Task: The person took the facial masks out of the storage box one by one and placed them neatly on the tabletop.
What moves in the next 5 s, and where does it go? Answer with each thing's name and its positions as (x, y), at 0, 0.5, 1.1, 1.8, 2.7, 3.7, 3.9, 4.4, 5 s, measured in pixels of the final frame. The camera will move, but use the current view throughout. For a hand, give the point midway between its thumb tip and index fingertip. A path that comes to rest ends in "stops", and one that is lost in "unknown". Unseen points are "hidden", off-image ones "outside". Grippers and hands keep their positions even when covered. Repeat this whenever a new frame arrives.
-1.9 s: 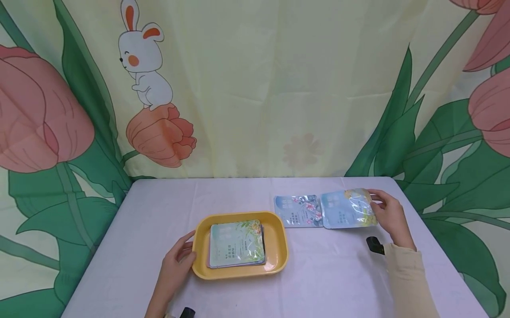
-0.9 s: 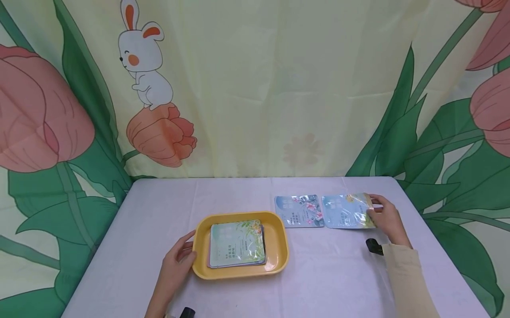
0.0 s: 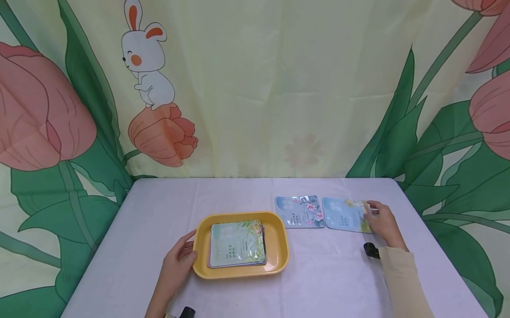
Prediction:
right hand: (371, 209) (370, 210) (364, 207) (351, 205) (336, 208) (315, 216) (308, 218) (297, 221) (284, 224)

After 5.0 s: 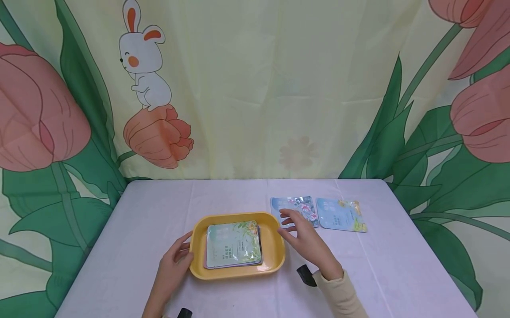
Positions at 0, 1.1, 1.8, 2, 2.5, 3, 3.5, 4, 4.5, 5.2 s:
green mask packet: (233, 244) (233, 244) (233, 244) (233, 244) (233, 244) (232, 244) (229, 248) (226, 250) stops
right hand: (281, 223) (258, 234) (252, 237) (252, 237) (252, 238) (251, 237) (248, 237) (248, 238) (245, 243) (246, 238)

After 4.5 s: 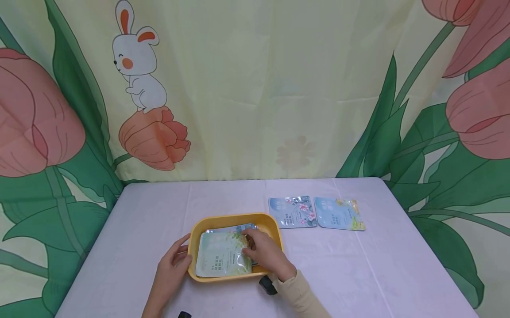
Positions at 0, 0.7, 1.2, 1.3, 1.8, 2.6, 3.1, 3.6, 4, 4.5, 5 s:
green mask packet: (224, 254) (224, 254) (226, 252) (227, 252) (229, 250) (240, 241) (249, 239) (257, 235) (263, 232) (273, 230) (279, 229)
right hand: (244, 244) (244, 240) (246, 235) (246, 234) (249, 232) (260, 226) (270, 222) (278, 219) (285, 216) (295, 214) (302, 213)

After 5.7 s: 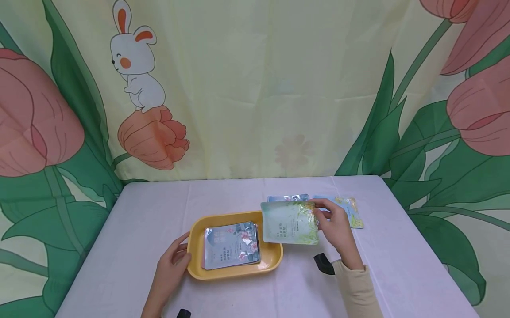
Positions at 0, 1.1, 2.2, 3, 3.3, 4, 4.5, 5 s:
green mask packet: (289, 223) (307, 217) (311, 225) (308, 232) (306, 234) (305, 240) stops
right hand: (314, 207) (336, 204) (338, 210) (332, 216) (330, 218) (325, 225) stops

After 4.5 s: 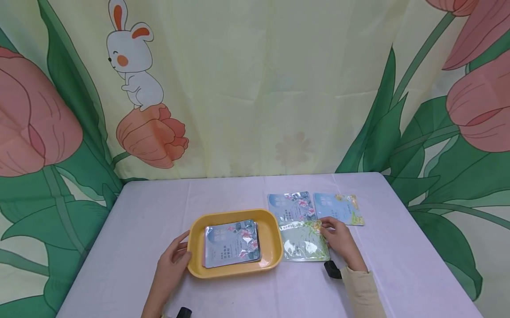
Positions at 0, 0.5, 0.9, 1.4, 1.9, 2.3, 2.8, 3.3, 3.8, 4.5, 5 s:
right hand: (323, 227) (325, 225) (323, 221) (318, 217) (303, 216) (293, 218) (280, 219) (271, 222) (261, 226) (251, 233) (249, 236)

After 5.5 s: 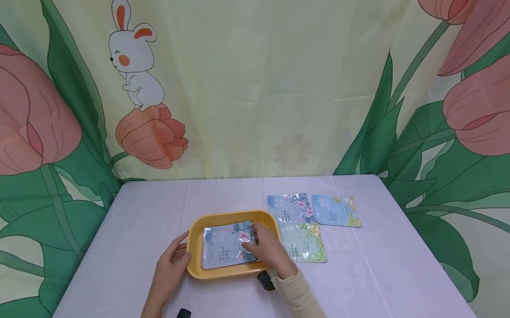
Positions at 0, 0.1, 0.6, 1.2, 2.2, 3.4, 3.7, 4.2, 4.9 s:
blue mask packet with pink flowers: (229, 245) (229, 246) (225, 249) (223, 250) (223, 250) (233, 242) (239, 239) (250, 236) (268, 233)
right hand: (249, 238) (248, 239) (246, 243) (245, 243) (240, 241) (251, 230) (257, 227) (269, 225) (287, 222)

